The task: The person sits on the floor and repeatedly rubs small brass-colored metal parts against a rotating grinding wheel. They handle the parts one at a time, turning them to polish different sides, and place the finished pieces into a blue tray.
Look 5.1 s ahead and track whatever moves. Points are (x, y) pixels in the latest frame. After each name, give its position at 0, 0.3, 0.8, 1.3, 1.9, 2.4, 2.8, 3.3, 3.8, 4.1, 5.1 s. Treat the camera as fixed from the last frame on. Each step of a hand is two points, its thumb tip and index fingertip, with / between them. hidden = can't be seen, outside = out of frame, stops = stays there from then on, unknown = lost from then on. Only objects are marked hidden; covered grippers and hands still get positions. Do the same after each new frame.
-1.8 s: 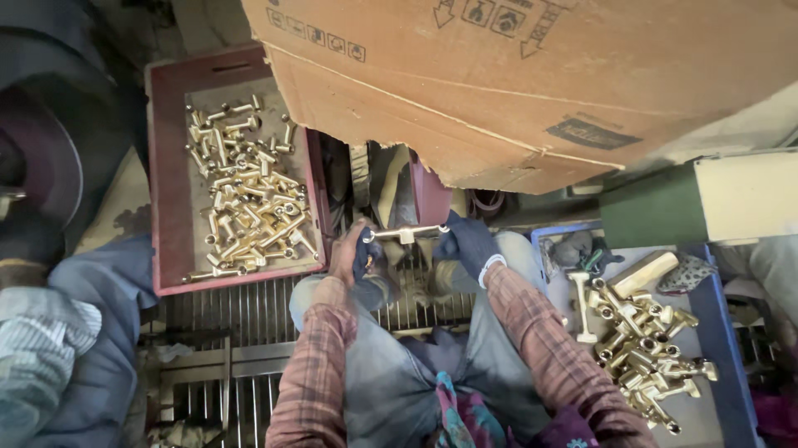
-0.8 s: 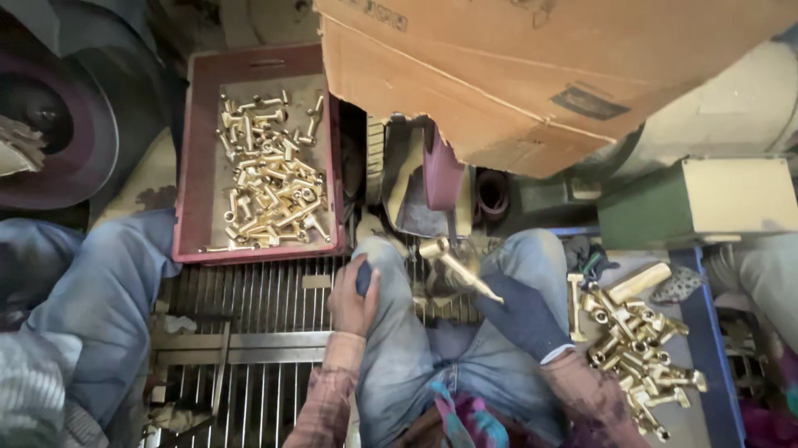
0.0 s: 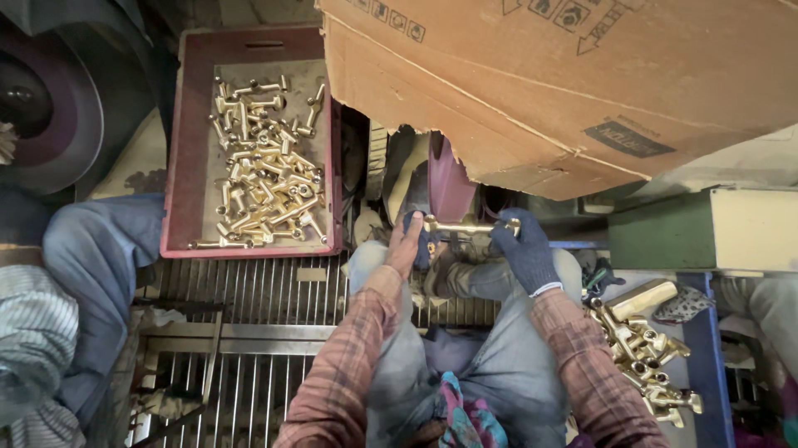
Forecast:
long brass fitting with center hole: (469, 228) (465, 226) (461, 225) (467, 226) (470, 228) (461, 230) (468, 239) (462, 226) (463, 247) (444, 239) (428, 229)
left hand: (418, 216)/(425, 219) (417, 215)/(421, 217) (419, 212)/(424, 217) (423, 218)/(434, 226) (416, 217)/(419, 216) (412, 219)/(424, 227) (416, 227)/(422, 225) (410, 213)/(417, 217) (419, 250)/(415, 238) (401, 233)/(396, 219) (383, 209)/(383, 219)
right hand: (495, 232)/(503, 217) (492, 223)/(495, 216) (491, 214)/(491, 228) (492, 212)/(495, 231) (496, 234)/(507, 216) (485, 221)/(488, 238) (497, 238)/(503, 229) (489, 226)/(492, 223) (510, 247)/(502, 238) (494, 247)/(490, 224) (472, 225)/(462, 231)

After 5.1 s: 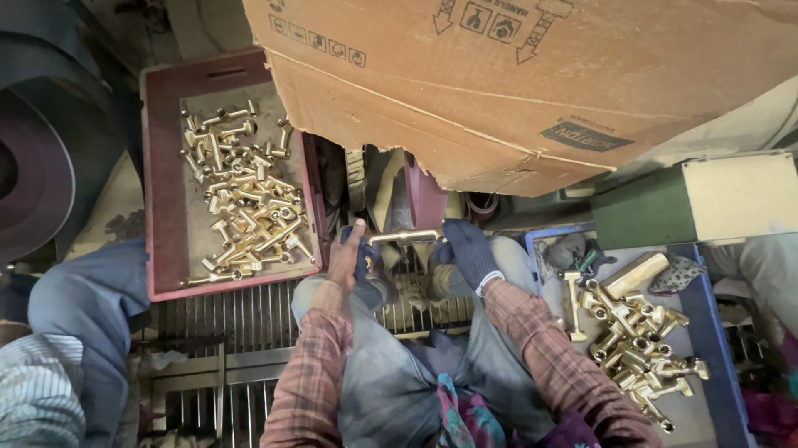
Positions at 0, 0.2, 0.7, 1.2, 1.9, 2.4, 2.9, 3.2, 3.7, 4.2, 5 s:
long brass fitting with center hole: (407, 236) (406, 236) (406, 239) (406, 230) (407, 235) (404, 223) (412, 243) (439, 256) (450, 228) (446, 228) (455, 245)
left hand: (360, 222)/(363, 231) (360, 220)/(365, 235) (364, 243)/(360, 235) (365, 222)/(367, 223) (361, 233)/(362, 228) (365, 215)/(367, 215) (368, 236)/(373, 241) (369, 247)/(381, 246) (395, 214)/(385, 215) (397, 222)/(393, 223) (395, 242)/(398, 243)
right hand: (448, 227)/(440, 234) (447, 227)/(440, 236) (453, 240)/(445, 222) (449, 223)/(441, 221) (447, 237)/(441, 222) (445, 216)/(438, 215) (449, 228)/(447, 239) (468, 248)/(466, 243) (476, 226)/(479, 211) (471, 217)/(472, 231) (485, 248)/(484, 229)

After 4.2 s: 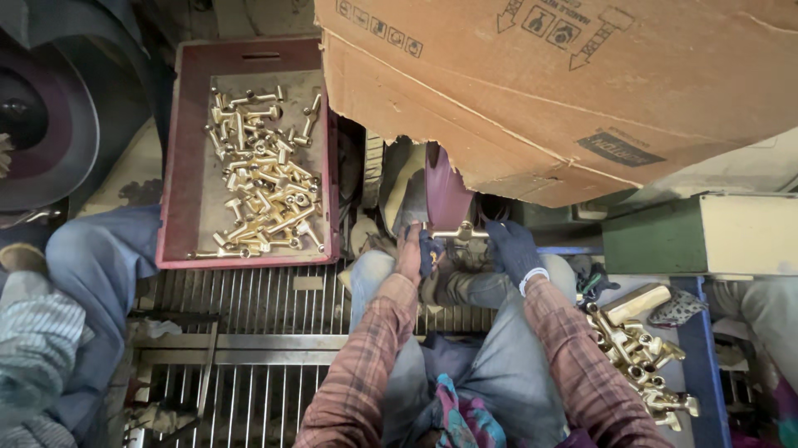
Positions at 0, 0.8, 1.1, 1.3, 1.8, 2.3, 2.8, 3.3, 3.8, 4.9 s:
long brass fitting with center hole: (464, 233) (473, 245) (467, 238) (461, 239) (463, 238) (463, 236) (463, 236) (438, 246) (415, 234) (423, 241)
left hand: (414, 221)/(409, 222) (413, 239)/(415, 242) (413, 224)/(415, 225) (413, 224)/(417, 228) (413, 234)/(420, 236) (411, 218)/(415, 219) (416, 222)/(422, 233) (399, 249)/(391, 232) (384, 225)/(380, 223) (390, 239)/(384, 228)
right hand: (492, 223)/(491, 238) (504, 256)/(505, 237) (493, 241)/(496, 226) (486, 234)/(485, 237) (490, 226)/(493, 249) (493, 232)/(495, 222) (490, 229)/(487, 239) (497, 258)/(487, 241) (465, 234)/(461, 225) (480, 248)/(474, 231)

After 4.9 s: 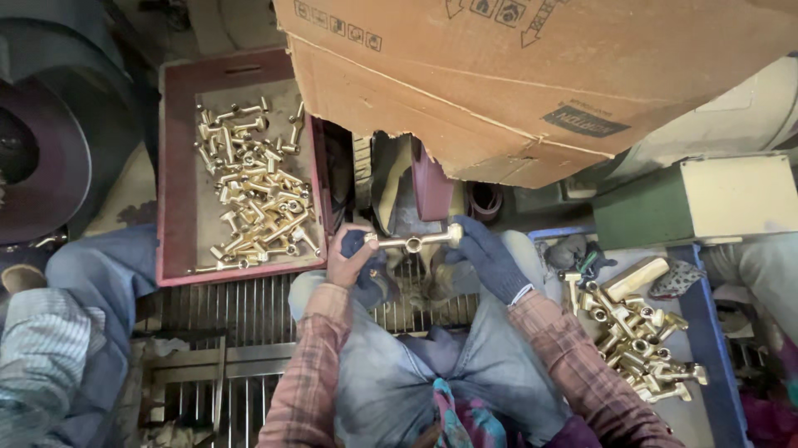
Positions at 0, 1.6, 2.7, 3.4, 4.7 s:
long brass fitting with center hole: (413, 243) (260, 182) stops
left hand: (375, 244)/(368, 235) (391, 285)/(388, 268) (448, 320)/(419, 308) (488, 307)/(475, 277) (552, 333)/(529, 280)
right hand: (464, 243)/(456, 227) (418, 315)/(416, 281) (461, 320)/(455, 300) (503, 303)/(504, 263) (542, 314)/(533, 273)

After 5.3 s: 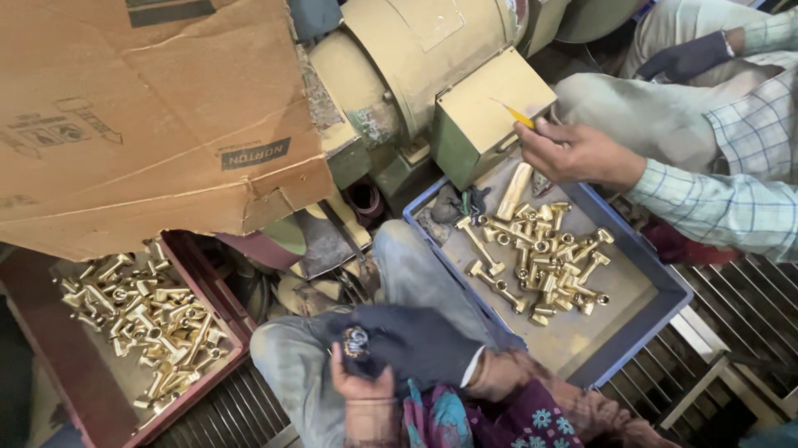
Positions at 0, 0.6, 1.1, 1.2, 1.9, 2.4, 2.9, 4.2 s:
long brass fitting with center hole: (480, 245) (480, 245) (487, 258) (488, 257) (485, 243) (372, 276) (348, 294) (340, 284)
left hand: (328, 346)/(344, 322) (276, 376)/(243, 373) unknown
right hand: (379, 343)/(369, 313) (491, 263)/(494, 258) (494, 277)/(503, 273) (497, 270)/(505, 266) (474, 247)/(479, 235) (391, 277)/(388, 258) (373, 279)/(368, 269) (346, 276)/(346, 260)

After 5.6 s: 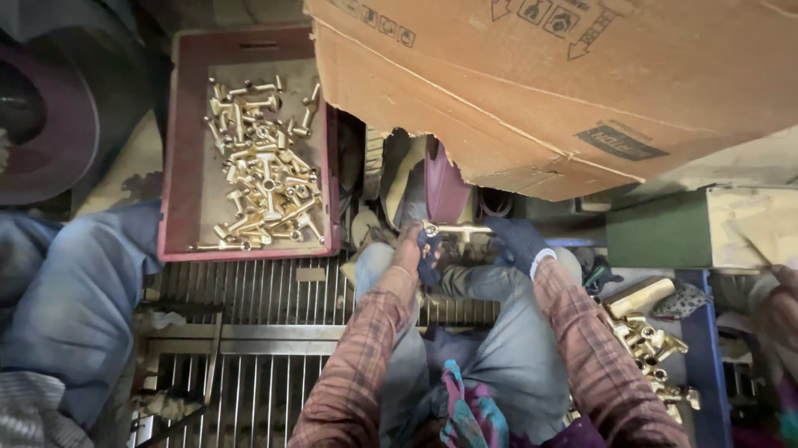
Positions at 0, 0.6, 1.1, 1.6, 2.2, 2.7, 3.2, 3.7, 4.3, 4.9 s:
long brass fitting with center hole: (464, 229) (469, 224) (456, 225) (452, 259) (423, 230) (417, 225) (421, 224) (420, 219) (428, 238) (425, 225)
left hand: (421, 225)/(430, 230) (413, 212)/(416, 215) (412, 216)/(424, 228) (409, 263)/(402, 245) (375, 221)/(373, 215) (372, 209)/(376, 212) (380, 215)/(379, 214) (376, 208)/(380, 217) (379, 235)/(379, 227) (383, 215)/(390, 213)
right hand: (488, 219)/(489, 233) (496, 229)/(503, 213) (480, 214)/(486, 232) (495, 267)/(488, 248) (461, 235)/(463, 214) (458, 229)/(460, 214) (463, 219)/(454, 215) (466, 209)/(457, 216) (481, 240)/(471, 227) (471, 221)/(463, 232)

